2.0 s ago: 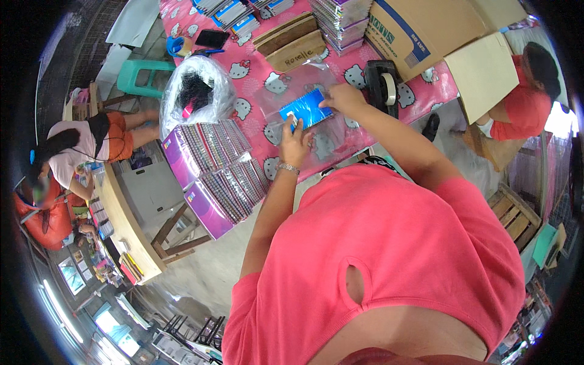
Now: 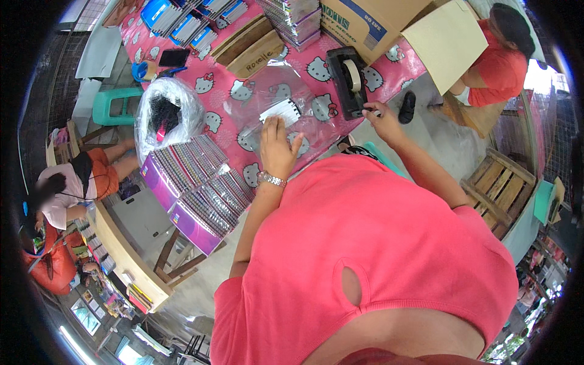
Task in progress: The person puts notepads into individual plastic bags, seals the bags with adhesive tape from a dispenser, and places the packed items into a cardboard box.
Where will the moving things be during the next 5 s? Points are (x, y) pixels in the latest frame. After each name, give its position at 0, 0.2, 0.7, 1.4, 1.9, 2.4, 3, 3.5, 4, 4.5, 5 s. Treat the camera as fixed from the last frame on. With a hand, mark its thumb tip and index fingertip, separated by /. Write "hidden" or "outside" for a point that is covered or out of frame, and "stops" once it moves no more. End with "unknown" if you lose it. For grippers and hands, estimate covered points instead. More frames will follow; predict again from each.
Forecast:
left hand: (301, 134)/(283, 117) (308, 138)/(293, 115) (306, 138)/(296, 114) (292, 138)/(275, 116) (262, 114)/(260, 112) (281, 128)/(271, 114) (279, 124)/(270, 122) (268, 117)/(265, 113) (274, 121)/(265, 109) (271, 117)/(262, 111) (274, 118)/(267, 108)
right hand: (364, 110)/(367, 106) (366, 108)/(365, 108) (322, 120)/(324, 125) (300, 120)/(296, 107) (274, 103)/(269, 89) (294, 130)/(270, 105) (281, 117)/(270, 95) (364, 108)/(366, 108) (363, 128)/(363, 129) (261, 113)/(269, 100) (275, 108)/(290, 103)

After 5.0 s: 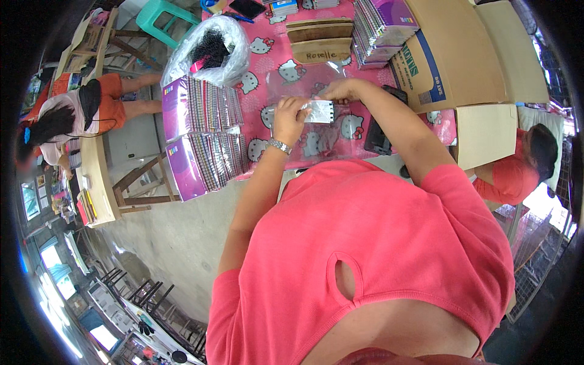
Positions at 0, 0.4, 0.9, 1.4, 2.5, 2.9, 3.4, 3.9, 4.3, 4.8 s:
stack of small spiral notepads: (316, 111) (307, 122) (297, 122) (304, 128) stops
clear plastic bag: (314, 111) (305, 122) (294, 122) (301, 126) (300, 124) (304, 123) (304, 122) (301, 123) stops
left hand: (310, 111)/(309, 99) (290, 125)/(288, 119) (290, 139)/(280, 122) (276, 118)/(276, 117) (275, 132)/(276, 124) (301, 139)/(299, 125) (318, 158)/(317, 129) (313, 153)/(317, 131) (312, 155)/(315, 133) (298, 150)/(303, 131)
right hand: (314, 102)/(328, 106) (298, 122)/(296, 98) (319, 136)/(309, 106) (319, 118)/(319, 107) (329, 143)/(307, 132) (323, 145)/(305, 130) (390, 145)/(387, 147) (339, 148)/(340, 153) (306, 131)/(312, 123) (307, 121)/(307, 110)

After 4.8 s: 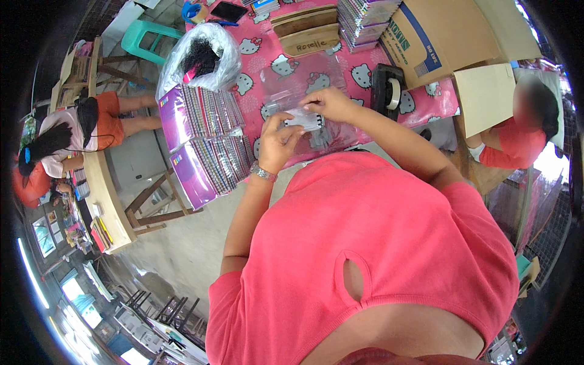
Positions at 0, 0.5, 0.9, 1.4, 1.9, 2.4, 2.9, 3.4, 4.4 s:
stack of small spiral notepads: (304, 120) (299, 120) (301, 117) (301, 116) (303, 117) (303, 118) (302, 120) outside (408, 38)
clear plastic bag: (302, 119) (297, 120) (300, 117) (300, 116) (302, 117) (302, 118) (302, 120) outside (408, 38)
left hand: (302, 142)/(304, 123) (301, 133)/(296, 124) (296, 125)/(290, 122) (295, 122)/(286, 108) (297, 123)/(291, 109) (295, 119)/(290, 110) (290, 122)/(280, 105) (263, 72)/(269, 59) (277, 120)/(278, 115)
right hand: (306, 112)/(304, 102) (306, 127)/(296, 105) (345, 106)/(349, 86) (391, 122)/(389, 122) (381, 141)/(381, 142) (295, 113)/(301, 97) (323, 122)/(312, 105) (456, 31)/outside (423, 62)/(430, 67)

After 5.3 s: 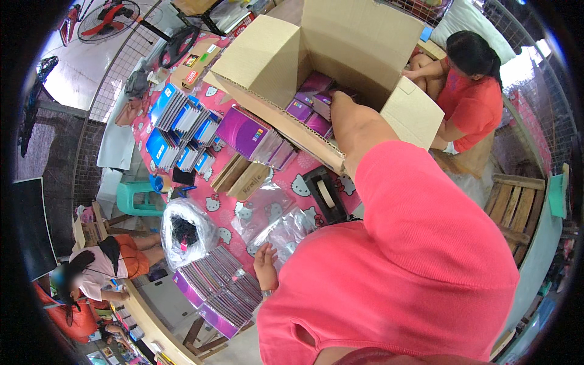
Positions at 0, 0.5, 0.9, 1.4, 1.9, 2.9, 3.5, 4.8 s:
stack of small spiral notepads: (324, 104) (327, 92) (331, 101) (334, 102) (334, 102) (334, 102) (334, 102) hidden
clear plastic bag: (324, 104) (327, 92) (331, 101) (334, 102) (334, 102) (334, 102) (334, 102) hidden
stack of small blue spiral notepads: (161, 149) (161, 149) (161, 149) (161, 149) (166, 142) (163, 152) (244, 226) (280, 251)
left hand: (268, 250)/(268, 244) (270, 255)/(269, 249) (257, 248)/(258, 243) (154, 183)/(161, 182) (163, 145)/(164, 152) (151, 153)/(163, 153) (264, 234)/(249, 220) (293, 250)/(280, 242)
right hand: (332, 86)/(336, 95) (331, 91)/(337, 94) (327, 98)/(329, 102) outside (320, 169)/(293, 131) (289, 288)/(262, 276) (267, 235)/(250, 200) (290, 255)/(272, 244)

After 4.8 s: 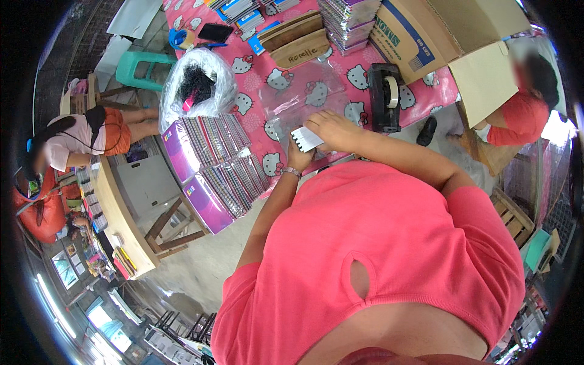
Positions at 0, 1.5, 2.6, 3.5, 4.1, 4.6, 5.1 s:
stack of small blue spiral notepads: (308, 138) (318, 116) (310, 114) stops
clear plastic bag: (306, 123) (306, 123) (306, 123) (320, 134) (320, 129) (315, 118) (302, 112)
left hand: (314, 146)/(304, 131) (298, 134)/(278, 120) (293, 126)/(296, 124) (310, 159)/(309, 160) (304, 147)/(300, 147) (324, 146)/(318, 125) (332, 148)/(320, 123)
right hand: (322, 144)/(307, 123) (332, 105)/(332, 107) (321, 107)/(333, 111) (348, 149)/(350, 145) (343, 127)/(343, 125) (334, 101)/(332, 95) (304, 97)/(306, 96)

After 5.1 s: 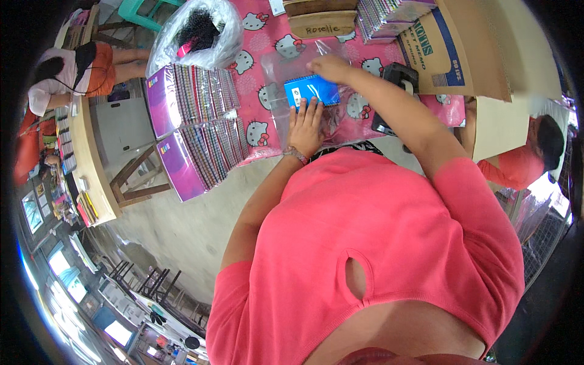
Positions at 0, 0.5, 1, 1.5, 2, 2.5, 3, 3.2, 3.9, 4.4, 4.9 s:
left hand: (324, 132)/(320, 103) (322, 125)/(325, 102) (302, 83)/(305, 70) (312, 95)/(311, 77) (308, 87)/(308, 82) (309, 94)/(306, 93) (311, 109)/(308, 91) (307, 113)/(308, 88) (309, 109)/(309, 96) (305, 117)/(303, 97) (290, 117)/(283, 95)
right hand: (310, 71)/(313, 70) (320, 56)/(320, 53) (327, 92)/(324, 86) (339, 74)/(338, 71) (308, 133)/(313, 102) (333, 120)/(339, 97) (398, 132)/(395, 133) (385, 147)/(383, 147) (317, 96)/(318, 88) (325, 94)/(323, 76) (313, 68)/(315, 79)

